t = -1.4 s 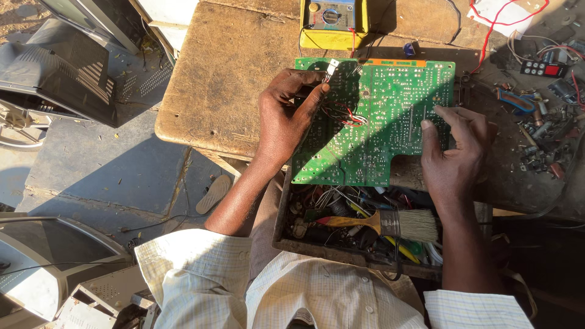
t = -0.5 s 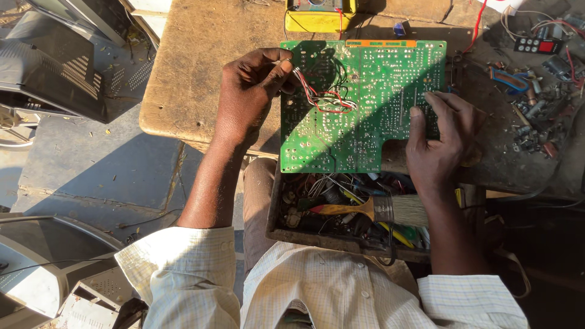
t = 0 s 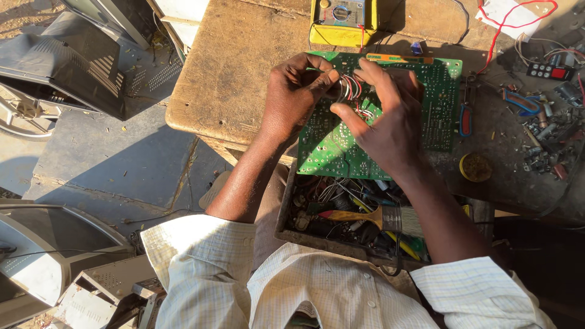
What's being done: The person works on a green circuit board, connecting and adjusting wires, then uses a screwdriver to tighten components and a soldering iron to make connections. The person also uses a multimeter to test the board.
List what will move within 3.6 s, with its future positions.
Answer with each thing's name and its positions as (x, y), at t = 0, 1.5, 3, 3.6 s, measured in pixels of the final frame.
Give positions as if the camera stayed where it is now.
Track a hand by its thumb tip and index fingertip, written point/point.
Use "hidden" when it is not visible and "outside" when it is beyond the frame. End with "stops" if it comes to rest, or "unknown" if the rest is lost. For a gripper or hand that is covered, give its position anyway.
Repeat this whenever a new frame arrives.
green circuit board: (377, 114) (375, 112) (365, 108) (369, 105)
small module with red, white and black wires: (349, 90) (351, 90) (351, 101) (348, 102)
left hand: (334, 73)/(332, 75) (325, 90)/(296, 60) (307, 98)/(299, 79) (304, 99)/(293, 81)
right hand: (343, 112)/(367, 69) (350, 94)/(351, 86) (530, 164)/(535, 156) (555, 115)/(569, 104)

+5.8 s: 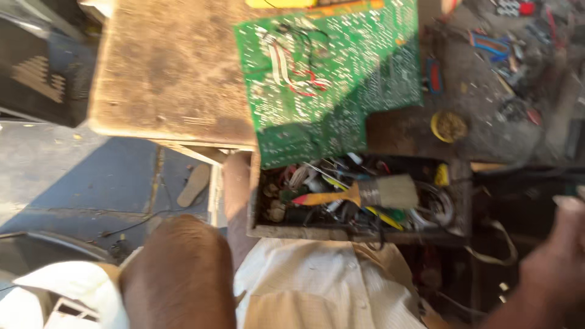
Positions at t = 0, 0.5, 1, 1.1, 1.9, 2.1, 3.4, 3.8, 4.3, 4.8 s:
blue and red handled cutters: (448, 53) (448, 53) (448, 53) (448, 53) (462, 31) (461, 50) stops
right hand: (568, 206)/(577, 195) (542, 193)/(554, 185) (517, 124)/(533, 114) (507, 101)/(525, 87) (493, 49)/(496, 46) (478, 72)/(482, 68) (507, 56)/(505, 60) (461, 146)/(462, 149) (407, 181)/(412, 179) (407, 182)/(409, 172)

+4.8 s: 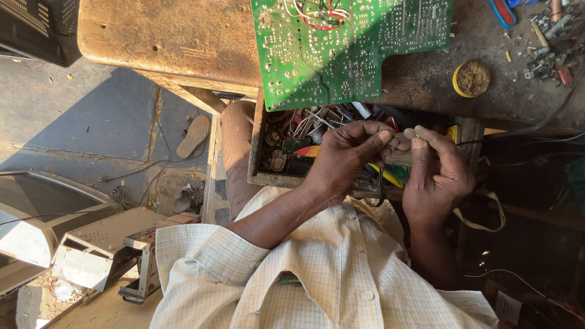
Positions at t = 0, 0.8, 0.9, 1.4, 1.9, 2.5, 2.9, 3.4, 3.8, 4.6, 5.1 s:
small metal screw: (406, 136) (393, 138) (393, 138) (391, 142) (386, 142) (384, 144) (384, 145) (391, 150) (383, 138) (362, 108) (355, 107)
left hand: (386, 135)/(394, 134) (383, 139)/(391, 136) (383, 140)/(390, 135) (385, 147)/(389, 140) (380, 149)/(380, 139) (380, 151)/(384, 138) (380, 153)/(383, 138) (380, 156)/(384, 139) (380, 155)/(384, 138) (361, 116)/(354, 117) (350, 102)/(338, 104)
right hand: (415, 139)/(418, 129) (395, 145)/(402, 138) (396, 144)/(403, 138) (395, 147)/(398, 143) (391, 147)/(392, 144) (390, 146)/(389, 143) (390, 148)/(391, 144) (401, 147)/(391, 151) (396, 144)/(389, 150) (369, 115)/(374, 109) (363, 108)/(370, 101)

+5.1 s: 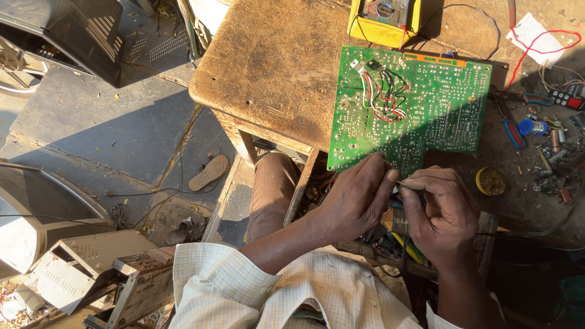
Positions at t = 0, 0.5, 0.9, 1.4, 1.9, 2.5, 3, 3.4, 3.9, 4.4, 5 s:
small module with red, white and black wires: (372, 94) (372, 92) (378, 93) (387, 90) (395, 100) (389, 98) (388, 103) (387, 100) (382, 94) (386, 90) (388, 86)
small metal screw: (399, 183) (439, 160) (447, 155) hidden hidden (380, 90) (383, 91) (419, 71) (413, 59) (418, 58) hidden
left hand: (396, 177)/(385, 177) (354, 76)/(348, 71) (350, 73)/(353, 61) (375, 71)/(369, 67) (354, 68)/(347, 72) (354, 89)/(344, 86) (366, 92)/(358, 87) (366, 93)/(358, 87) (362, 93)/(354, 88) (377, 114)/(379, 101) (393, 133)/(388, 120)
right hand: (406, 185)/(414, 181) (444, 166)/(452, 165) (456, 152)/(456, 141) (386, 99)/(388, 81) (393, 88)/(396, 83) (384, 95)/(388, 90) (386, 96)/(388, 89) (413, 80)/(412, 75) (422, 58)/(419, 44) (426, 54)/(423, 53) (412, 73)/(411, 70)

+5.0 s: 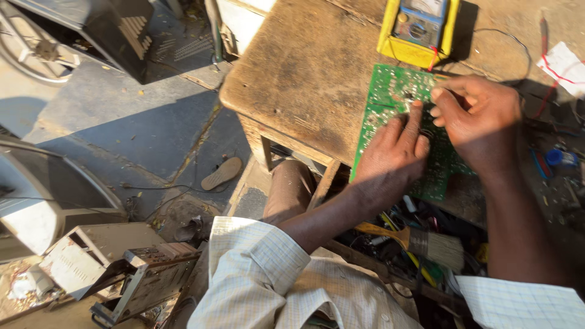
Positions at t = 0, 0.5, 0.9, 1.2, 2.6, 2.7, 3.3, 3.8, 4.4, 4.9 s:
small module with red, white and black wires: (413, 105) (409, 104) (408, 106) (410, 109) (417, 124) (417, 124) (419, 121) (417, 121) (415, 123) (416, 128)
left hand: (416, 152)/(412, 139) (420, 155)/(415, 141) (425, 160)/(417, 149) (420, 167)/(419, 149) (409, 168)/(404, 157) (409, 167)/(404, 157) (416, 161)/(407, 156) (421, 159)/(409, 156) (421, 163)/(410, 157) (394, 170)/(394, 158)
right hand: (440, 95)/(439, 91) (413, 101)/(418, 97) (415, 105)/(419, 100) (415, 110)/(419, 102) (416, 115)/(411, 105) (417, 115)/(413, 104) (424, 102)/(421, 97) (412, 107)/(406, 100) (409, 111)/(401, 104) (400, 109)/(403, 101)

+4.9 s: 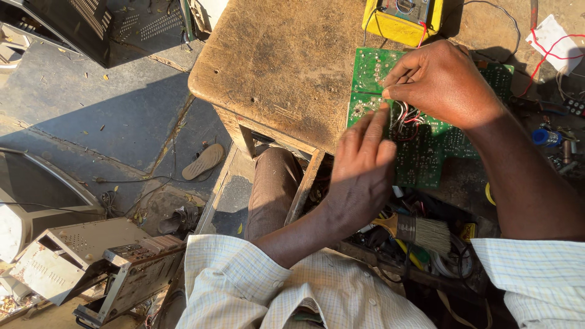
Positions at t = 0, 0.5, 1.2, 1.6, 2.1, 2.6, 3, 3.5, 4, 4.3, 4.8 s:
green circuit board: (423, 117) (425, 116) (482, 130) (517, 157) (559, 165) (524, 175) (499, 171) (484, 169) (468, 162) (459, 158) (450, 149)
small module with red, white and black wires: (404, 111) (398, 125) (508, 142) (557, 160) (560, 172) (563, 184) (538, 181) (524, 178) (500, 172) (491, 171) (473, 165)
left hand: (382, 158)/(382, 146) (361, 116)/(352, 116) (459, 146)/(458, 135) (467, 145)/(480, 141) (518, 158)/(530, 149) (503, 159)/(511, 150) (486, 146)/(485, 142) (476, 142)/(475, 135) (457, 135)/(450, 137) (445, 137)/(438, 136) (426, 138)/(430, 131)
right hand: (387, 92)/(390, 83) (395, 97)/(390, 89) (465, 173)/(492, 104) (547, 208)/(541, 122) outside (547, 234)/(548, 152) (517, 226)/(522, 144) (500, 220)/(508, 137) (478, 216)/(488, 136) (466, 212)/(479, 134) (438, 199)/(460, 134)

